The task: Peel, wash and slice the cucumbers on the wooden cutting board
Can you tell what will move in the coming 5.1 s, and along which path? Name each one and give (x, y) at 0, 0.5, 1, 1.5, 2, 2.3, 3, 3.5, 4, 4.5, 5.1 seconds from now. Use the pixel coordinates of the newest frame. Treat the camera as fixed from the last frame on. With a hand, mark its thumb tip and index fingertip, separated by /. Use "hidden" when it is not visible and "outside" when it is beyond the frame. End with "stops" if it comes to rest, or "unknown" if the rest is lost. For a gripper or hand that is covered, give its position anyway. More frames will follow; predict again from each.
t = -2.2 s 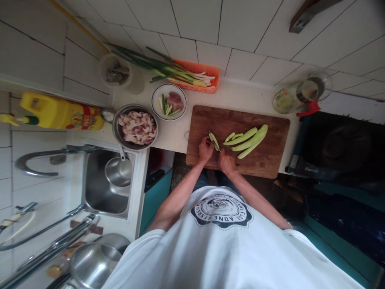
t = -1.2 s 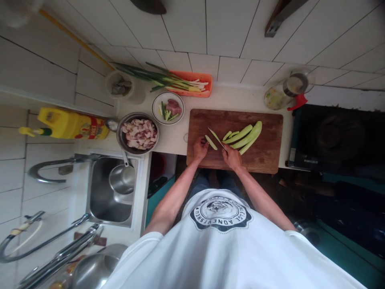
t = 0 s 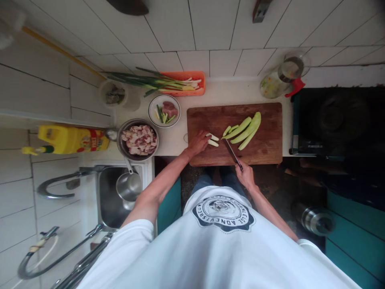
steel cleaver: (232, 152) (228, 151) (221, 149) (219, 150) (218, 150) (218, 153) (216, 153) (215, 153) (213, 154) (211, 155) (218, 149)
short cucumber strip: (213, 143) (210, 142) (211, 147) (212, 146) (210, 145) (209, 146) (207, 146) (206, 146) (204, 147) (202, 147) hidden
left hand: (208, 141)/(212, 137) (205, 145)/(208, 142) (206, 150)/(211, 146) (208, 152)/(213, 149) (206, 152)/(211, 148) (206, 152)/(210, 150) (205, 151)/(208, 150) (203, 151)/(207, 149) (202, 151)/(206, 150) (200, 150)/(203, 150) (206, 146)/(208, 147)
right hand: (237, 166)/(235, 160) (235, 165)/(232, 161) (229, 158)/(228, 154) (231, 158)/(228, 153) (226, 157)/(227, 157) (229, 160)/(227, 159) (225, 161)/(225, 161) (221, 159)/(223, 159) (220, 161)/(222, 160) (217, 163)/(219, 163) (221, 159)/(224, 159)

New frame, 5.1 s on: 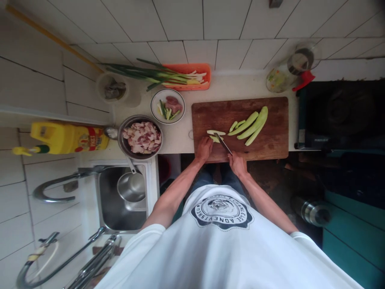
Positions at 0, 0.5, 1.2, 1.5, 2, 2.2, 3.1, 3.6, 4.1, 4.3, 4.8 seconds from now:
steel cleaver: (224, 144) (221, 151) (225, 143) (222, 143) (220, 146) (220, 145) (219, 147) (218, 146) (214, 147) (216, 147) (213, 147)
pale cucumber strip: (216, 132) (219, 131) (210, 137) (210, 141) (211, 141) (211, 140) (210, 140) (208, 140) (207, 140) stops
left hand: (212, 142)/(214, 143) (215, 131)/(217, 131) (206, 145)/(209, 140) (205, 147)/(210, 143) (208, 146)/(213, 143) (208, 146)/(213, 142) (205, 147)/(210, 142) (204, 146)/(209, 142) (204, 146)/(208, 143) stops
right hand: (229, 155)/(230, 155) (229, 161)/(230, 161) (232, 151)/(234, 152) (230, 152)/(232, 152) (228, 152)/(230, 152) (229, 152)/(231, 152) (227, 154)/(229, 155) (224, 154)/(226, 154) (222, 156)/(224, 154) stops

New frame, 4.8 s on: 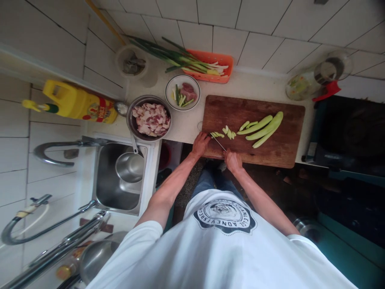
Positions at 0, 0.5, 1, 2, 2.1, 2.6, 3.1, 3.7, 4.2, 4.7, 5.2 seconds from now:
steel cleaver: (219, 143) (217, 143) (225, 138) (256, 143) (248, 141) (225, 138) (227, 138) (227, 140) (229, 145) stops
short cucumber piece: (244, 125) (244, 125) (244, 125) (236, 121) (223, 127) (217, 136) (217, 137) (221, 139) stops
left hand: (208, 139)/(212, 138) (206, 138)/(210, 138) (214, 133)/(216, 133) (236, 124)/(236, 120) (225, 127)/(223, 125) (216, 133)/(215, 132) (215, 134)/(212, 131) (218, 141)/(222, 139) stops
right hand: (226, 152)/(227, 154) (224, 153)/(225, 155) (231, 146)/(233, 148) (256, 156)/(251, 157) (250, 155)/(247, 156) (230, 151)/(230, 150) (232, 151)/(232, 150) (236, 150)/(237, 150) (238, 155)/(238, 155) (234, 154)/(235, 154) (234, 158)/(234, 158)

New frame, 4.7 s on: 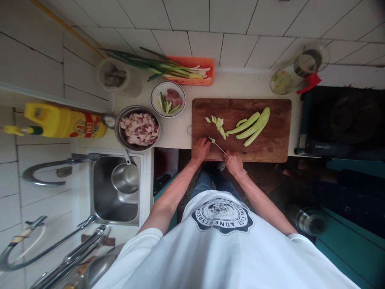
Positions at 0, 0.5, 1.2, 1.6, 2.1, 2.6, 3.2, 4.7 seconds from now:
steel cleaver: (218, 146) (218, 149) (218, 145) (219, 143) (217, 148) (219, 147) (241, 152) (223, 146)
narrow cucumber piece: (241, 122) (241, 122) (241, 122) (241, 122) (241, 122) (241, 122) (241, 122) (211, 141)
left hand: (210, 145)/(213, 144) (209, 143)/(211, 143) (203, 143)/(204, 140) (208, 142)/(210, 140) (205, 142)/(207, 141) (207, 142)/(208, 139) (226, 124)/(226, 121) (209, 145)/(211, 140)
right hand: (226, 155)/(227, 155) (226, 159)/(227, 158) (223, 155)/(224, 155) (226, 154)/(227, 154) (225, 156)/(226, 156) (226, 155)/(227, 156) (243, 164)/(241, 165) (231, 158)/(232, 157)

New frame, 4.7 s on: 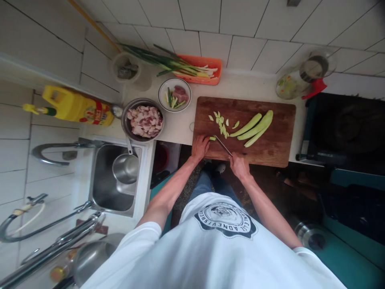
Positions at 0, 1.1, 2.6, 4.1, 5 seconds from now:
steel cleaver: (223, 145) (217, 144) (216, 145) (253, 150) (253, 159)
pile of cucumber slices: (221, 124) (221, 124) (221, 124) (229, 122) (231, 124)
left hand: (209, 142)/(212, 138) (207, 142)/(210, 140) (204, 142)/(208, 141) (230, 128)/(230, 116) (226, 132)/(225, 120)
right hand: (230, 157)/(232, 157) (225, 153)/(227, 154) (223, 153)/(225, 154) (251, 162)/(246, 163) (251, 171)/(246, 171)

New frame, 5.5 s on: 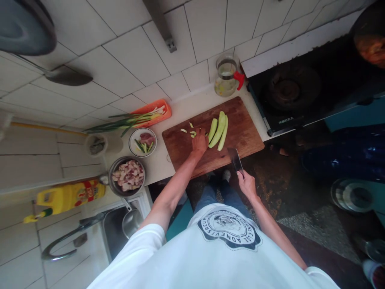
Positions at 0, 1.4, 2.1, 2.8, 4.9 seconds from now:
steel cleaver: (235, 160) (187, 151) (190, 146) (198, 149) (195, 142)
long peeled cucumber strip: (212, 130) (190, 160) (187, 158) (190, 155) (194, 154)
left hand: (206, 136)/(205, 130) (189, 160)/(181, 157) (195, 163)/(183, 156) (199, 164)/(192, 160) (198, 159)/(190, 151)
right hand: (238, 172)/(236, 174) (195, 158)/(198, 156) (198, 151)/(202, 154) (207, 157)/(210, 159) (202, 147)/(204, 151)

